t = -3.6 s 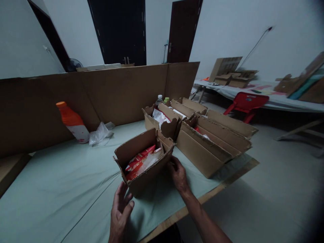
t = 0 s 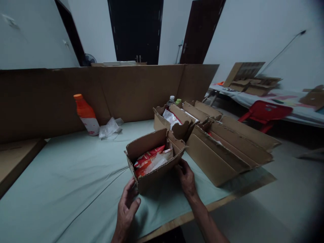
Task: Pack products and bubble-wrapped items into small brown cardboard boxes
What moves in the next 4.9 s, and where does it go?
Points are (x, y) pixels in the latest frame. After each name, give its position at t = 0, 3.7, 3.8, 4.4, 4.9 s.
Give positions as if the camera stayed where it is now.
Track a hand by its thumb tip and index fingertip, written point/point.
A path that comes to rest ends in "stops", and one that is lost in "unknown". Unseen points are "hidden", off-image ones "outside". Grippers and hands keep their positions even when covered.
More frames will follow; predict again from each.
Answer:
small cardboard box with red snack packets: (155, 159) (195, 161) stops
small bubble wrap roll: (159, 161) (159, 161) (159, 161) (170, 146) (185, 128)
left hand: (137, 196)/(133, 181) (179, 172)/(175, 166) (179, 189)/(178, 180) outside/(188, 239) (187, 165)/(173, 134)

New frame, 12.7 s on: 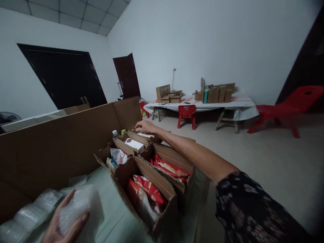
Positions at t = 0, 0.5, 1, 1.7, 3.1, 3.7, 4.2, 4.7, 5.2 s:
small cardboard box with red snack packets: (145, 199) (145, 199) (145, 199) (145, 199) (145, 199) (129, 218) outside outside outside
long bubble wrap strip: (80, 211) (28, 238) outside outside (39, 240) (39, 240) (39, 240) (39, 240) (40, 231)
loose bubble wrap sheet: hidden hidden (115, 125) hidden (72, 211) stops

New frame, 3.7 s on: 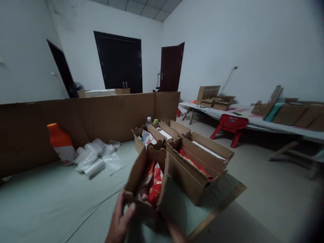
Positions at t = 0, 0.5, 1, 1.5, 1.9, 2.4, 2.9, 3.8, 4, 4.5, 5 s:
small cardboard box with red snack packets: (148, 184) (123, 188) (82, 202) (58, 190) (62, 188) (55, 188) (63, 191) (46, 183) stops
long bubble wrap strip: (95, 169) (95, 169) (95, 169) (97, 162) (98, 157) (102, 181) (102, 181) (106, 193) (81, 215) outside outside
left hand: (131, 201)/(127, 185) (77, 230)/(77, 211) (53, 235)/(52, 223) (38, 212)/(32, 210) (41, 214)/(35, 213) (38, 216)/(33, 211) (38, 222)/(36, 225) (22, 224)/(10, 218) (53, 242)/(41, 224) outside outside
right hand: (159, 236)/(155, 212) (153, 199)/(152, 186) (106, 222)/(104, 201) (103, 173)/(100, 169) (102, 156)/(101, 158) (112, 197)/(108, 193) (93, 200)/(96, 181) (111, 189)/(105, 189) (89, 201)/(91, 202) (110, 199)/(107, 201) (117, 176)/(114, 168)

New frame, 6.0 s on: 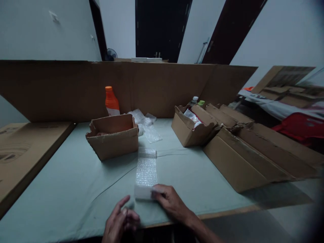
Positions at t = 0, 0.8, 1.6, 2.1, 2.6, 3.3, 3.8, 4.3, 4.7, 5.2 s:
long bubble wrap strip: (146, 175) (151, 181) (151, 182) (151, 186) (150, 190) (145, 181) (144, 187) (146, 192) (144, 192) (149, 179)
left hand: (128, 206)/(132, 201) (139, 202)/(146, 199) (143, 194)/(146, 188) (145, 194)/(147, 187) (143, 198)/(145, 190) (137, 191)/(130, 178) (142, 195)/(141, 182) (143, 195)/(142, 181) (142, 191)/(143, 184) (122, 158)/(124, 147)
right hand: (153, 194)/(150, 198) (155, 201)/(150, 196) (160, 204)/(152, 195) (159, 203)/(152, 189) (155, 194)/(150, 189) (154, 188)/(149, 181) (152, 199)/(148, 192) (152, 203)/(150, 200) (148, 200)/(144, 191) (152, 182)/(150, 183)

